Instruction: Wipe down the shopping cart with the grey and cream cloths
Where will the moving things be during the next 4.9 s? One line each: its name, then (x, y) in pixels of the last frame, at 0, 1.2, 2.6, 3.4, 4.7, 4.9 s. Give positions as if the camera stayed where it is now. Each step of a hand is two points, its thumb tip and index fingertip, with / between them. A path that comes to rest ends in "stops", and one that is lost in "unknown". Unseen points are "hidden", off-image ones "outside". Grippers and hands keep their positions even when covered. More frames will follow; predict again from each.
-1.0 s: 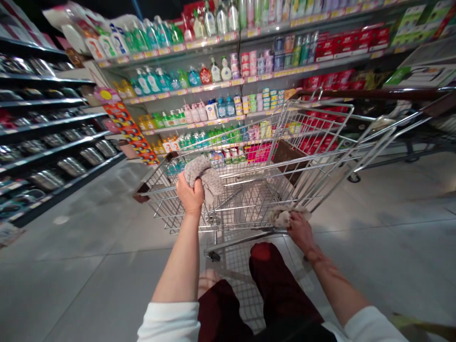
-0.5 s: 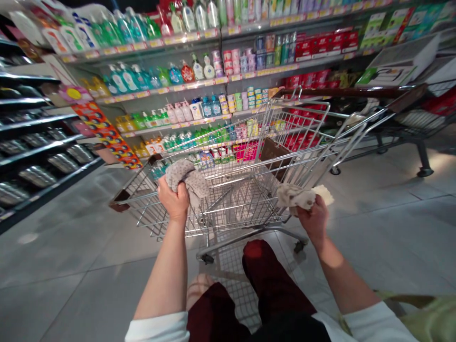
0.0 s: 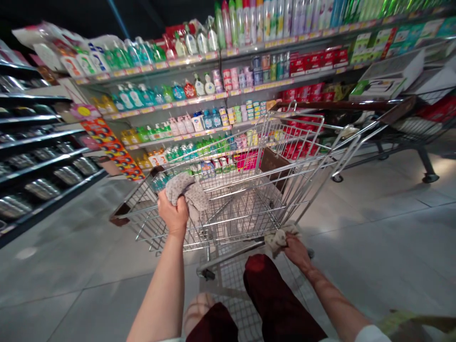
grey cloth: (187, 191) (189, 193) (253, 193) (152, 218) (242, 196) (241, 196)
cream patterned cloth: (281, 238) (284, 165) (307, 156) stops
left hand: (178, 197)/(171, 191) (178, 197)/(173, 189) (239, 184)/(234, 181) (138, 213)/(138, 214) (229, 176)/(226, 183) (229, 176)/(226, 183)
right hand: (283, 247)/(281, 244) (268, 176)/(276, 172) (286, 161)/(298, 167) (283, 157)/(293, 165) (282, 156)/(289, 164) (282, 157)/(289, 163)

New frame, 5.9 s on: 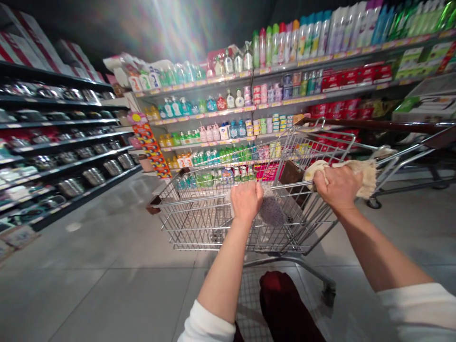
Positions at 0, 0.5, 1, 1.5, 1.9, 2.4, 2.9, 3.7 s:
grey cloth: (270, 208) (253, 208) (244, 212) (243, 214) (243, 218) (242, 215) stops
cream patterned cloth: (345, 174) (344, 173) (345, 175) (294, 181) (258, 185) (259, 183) (255, 193) (394, 135)
left hand: (258, 185)/(254, 190) (239, 189)/(237, 195) (230, 191)/(229, 196) (229, 191)/(228, 196) stops
right hand: (317, 172)/(326, 180) (318, 172)/(325, 181) (318, 172)/(326, 180) (268, 185)/(274, 186) (241, 196)/(241, 191) (239, 193)/(238, 178) (247, 199)/(241, 190) (362, 155)/(364, 143)

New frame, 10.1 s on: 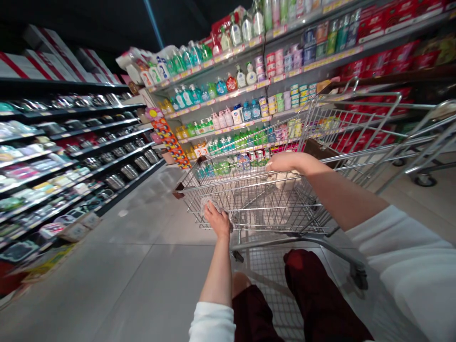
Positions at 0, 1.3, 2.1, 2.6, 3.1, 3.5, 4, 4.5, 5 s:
grey cloth: (209, 206) (171, 190) (197, 184) (237, 210) (254, 179) (262, 211) (268, 184) (268, 215) (265, 180)
cream patterned cloth: (285, 178) hidden (282, 177) (280, 177) (285, 174) (278, 176) (276, 169) (276, 176) (274, 155)
left hand: (220, 209)/(209, 200) (185, 200)/(168, 189) (212, 187)/(202, 179) (247, 217)/(245, 206) (271, 189)/(267, 175) (263, 222)/(269, 210) (280, 191)/(285, 179) (263, 210)/(259, 199) (260, 160)/(254, 164)

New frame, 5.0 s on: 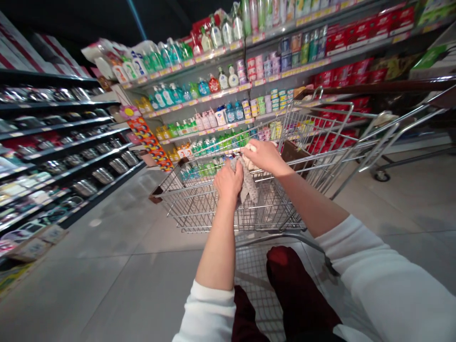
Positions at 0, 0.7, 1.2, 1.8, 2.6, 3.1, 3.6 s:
cream patterned cloth: (252, 158) (267, 202) (291, 184) (278, 209) (295, 205) (370, 147) (305, 207)
left hand: (239, 163)/(235, 166) (239, 170)/(236, 172) (239, 170)/(237, 173) (238, 171)/(237, 173) stops
right hand: (243, 148)/(248, 151) (270, 214)/(264, 216) (295, 197)/(290, 192) (284, 223)/(281, 224) (294, 216)/(293, 221) (332, 168)/(339, 156) (302, 214)/(296, 208)

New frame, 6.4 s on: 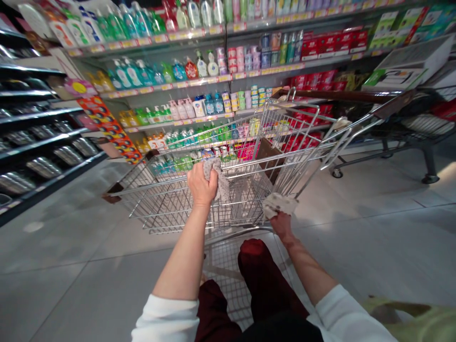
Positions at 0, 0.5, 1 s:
cream patterned cloth: hidden (269, 221) (291, 203)

